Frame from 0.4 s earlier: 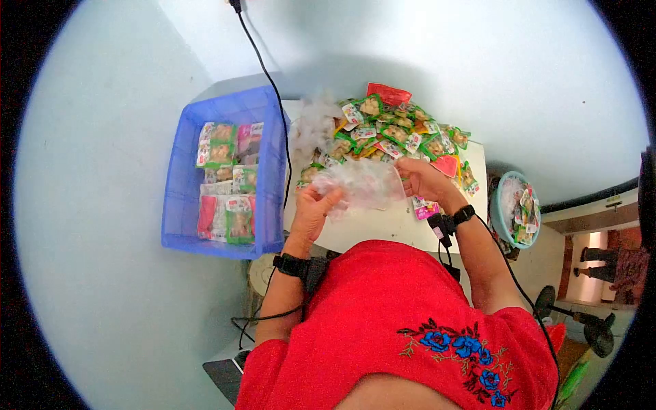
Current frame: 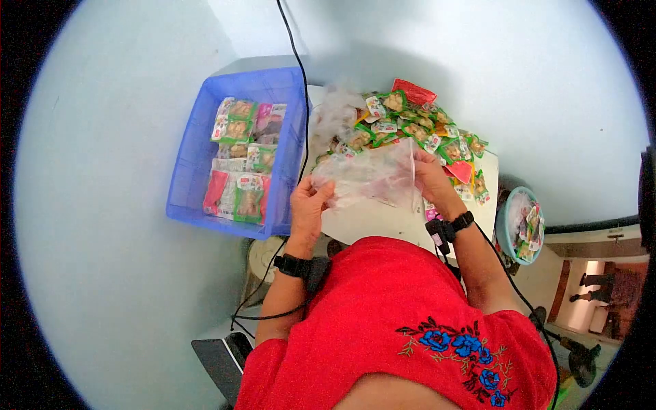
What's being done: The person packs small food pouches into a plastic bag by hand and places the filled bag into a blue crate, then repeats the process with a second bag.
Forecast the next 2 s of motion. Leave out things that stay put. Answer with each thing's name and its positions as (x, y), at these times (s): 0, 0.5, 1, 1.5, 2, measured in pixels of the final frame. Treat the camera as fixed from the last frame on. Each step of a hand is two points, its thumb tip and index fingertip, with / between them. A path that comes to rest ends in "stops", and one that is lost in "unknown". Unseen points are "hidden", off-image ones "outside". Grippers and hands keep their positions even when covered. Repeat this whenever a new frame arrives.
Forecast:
clear plastic bag: (367, 176) (377, 201) (370, 184) (378, 166) (354, 197)
left hand: (332, 184)/(328, 179) (328, 177)/(341, 191) (317, 166)/(327, 176) (325, 173)/(334, 180) (323, 199)/(309, 197)
right hand: (404, 158)/(397, 153) (402, 165)/(399, 170) (412, 159)/(405, 159) (426, 151)/(418, 151) (401, 177)/(397, 181)

